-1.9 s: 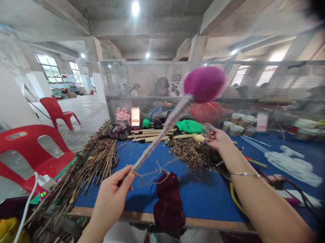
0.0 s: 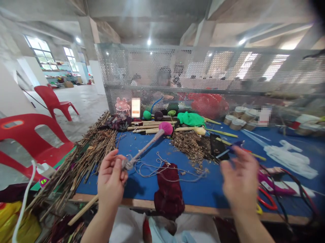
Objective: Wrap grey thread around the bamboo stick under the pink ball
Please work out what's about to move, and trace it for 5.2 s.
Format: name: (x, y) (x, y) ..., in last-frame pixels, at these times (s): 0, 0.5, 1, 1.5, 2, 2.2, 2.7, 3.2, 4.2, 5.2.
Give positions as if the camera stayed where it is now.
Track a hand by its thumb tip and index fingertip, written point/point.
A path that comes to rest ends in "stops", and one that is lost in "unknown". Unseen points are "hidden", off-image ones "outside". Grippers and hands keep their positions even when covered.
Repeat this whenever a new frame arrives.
bundle of grey thread: (127, 165) (129, 168) (137, 174) (150, 191) (140, 180) (166, 186) (154, 187) (146, 191) (156, 201) (171, 219)
left hand: (122, 160)/(119, 153) (125, 161)/(116, 150) (132, 160)/(126, 149) (145, 170)/(140, 153) (135, 162)/(127, 151) (151, 164)/(148, 153) (163, 186)/(159, 173) (134, 163)/(136, 163) (142, 175)/(146, 182) (157, 221)/(161, 215)
right hand: (218, 163)/(227, 151) (197, 178)/(192, 184) (238, 203)/(231, 200) (182, 182)/(178, 191) unknown

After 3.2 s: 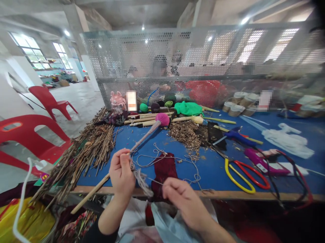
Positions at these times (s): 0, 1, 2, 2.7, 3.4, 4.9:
bundle of grey thread: (141, 179) (149, 188) (165, 203) (165, 216) (165, 210) (160, 221)
left hand: (128, 154)/(131, 154) (135, 164)/(140, 171) (152, 206)/(155, 199) (154, 204)/(157, 208) (155, 207)/(157, 209) (160, 199)/(158, 184)
right hand: (163, 190)/(164, 199) (161, 187)/(160, 186) (176, 206)/(175, 221) (175, 217)/(175, 225) (172, 212)/(173, 215) (169, 212)/(161, 205)

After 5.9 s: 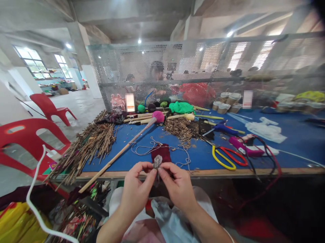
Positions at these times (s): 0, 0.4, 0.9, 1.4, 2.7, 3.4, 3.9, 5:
bundle of grey thread: (157, 163) (151, 161) (155, 169) (162, 176) (161, 173) (160, 175) (155, 170) (157, 178)
left hand: (154, 171)/(153, 170) (139, 159)/(139, 161) (145, 163)/(144, 164) (145, 161)/(141, 157) (154, 177)/(160, 172) (151, 172)/(153, 175) (153, 172)/(153, 177) (152, 170)/(151, 174)
right hand: (159, 170)/(156, 172) (172, 163)/(169, 168) (169, 179)/(172, 174) (171, 172)/(171, 174) (164, 175)/(161, 177) (169, 174)/(169, 180) (162, 173)/(159, 173) (168, 175)/(165, 177)

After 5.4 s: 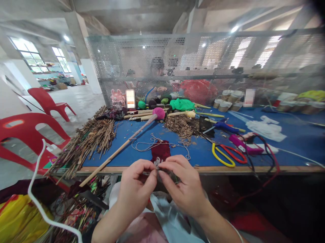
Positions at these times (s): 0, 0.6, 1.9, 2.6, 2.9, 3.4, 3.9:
left hand: (154, 170)/(157, 173) (148, 164)/(150, 161) (158, 166)/(158, 157) (148, 164)/(147, 163) (157, 165)/(155, 166) (143, 153)/(145, 154) (156, 161)/(158, 160)
right hand: (165, 173)/(160, 170) (163, 164)/(162, 168) (166, 167)/(166, 159) (166, 159)/(159, 160) (165, 165)/(160, 164) (168, 160)/(165, 159) (158, 164)/(163, 156)

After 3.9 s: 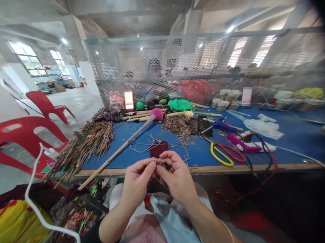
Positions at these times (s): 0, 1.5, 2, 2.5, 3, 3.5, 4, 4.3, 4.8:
bundle of grey thread: (160, 167) (172, 166) (132, 148) (127, 164) (159, 161) (159, 169) (163, 144) (159, 122) (161, 125)
left hand: (153, 162)/(156, 161) (150, 161)/(147, 150) (128, 147)/(124, 152) (125, 148)/(126, 155) (157, 154)/(158, 160) (150, 157)/(153, 150) (160, 136)/(159, 138) (150, 111)/(149, 110) (159, 123)/(160, 122)
right hand: (156, 166)/(161, 157) (175, 153)/(173, 155) (173, 178)/(171, 185) (260, 162)/(256, 167) (168, 171)/(165, 164) (159, 164)/(160, 166) (198, 147)/(189, 128) (157, 120)/(158, 126) (159, 124)/(157, 126)

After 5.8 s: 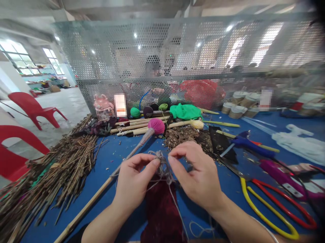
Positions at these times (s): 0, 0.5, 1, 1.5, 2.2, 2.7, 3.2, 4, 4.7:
bundle of grey thread: (162, 165) (161, 161) (162, 164) (158, 172) (161, 164) (162, 167) (161, 168) (160, 170) (160, 163)
left hand: (160, 161)/(158, 162) (160, 163)/(161, 163) (157, 157)/(156, 158) (152, 157)/(152, 153) (160, 167)/(161, 170) (157, 163)/(158, 159) (155, 162)/(159, 163) (158, 161)/(158, 163) (157, 165)/(158, 163)
right hand: (171, 157)/(170, 158) (168, 161)/(164, 162) (175, 159)/(172, 163) (164, 159)/(163, 164) (166, 158)/(163, 158) (164, 163)/(163, 165) (163, 161)/(163, 165) stops

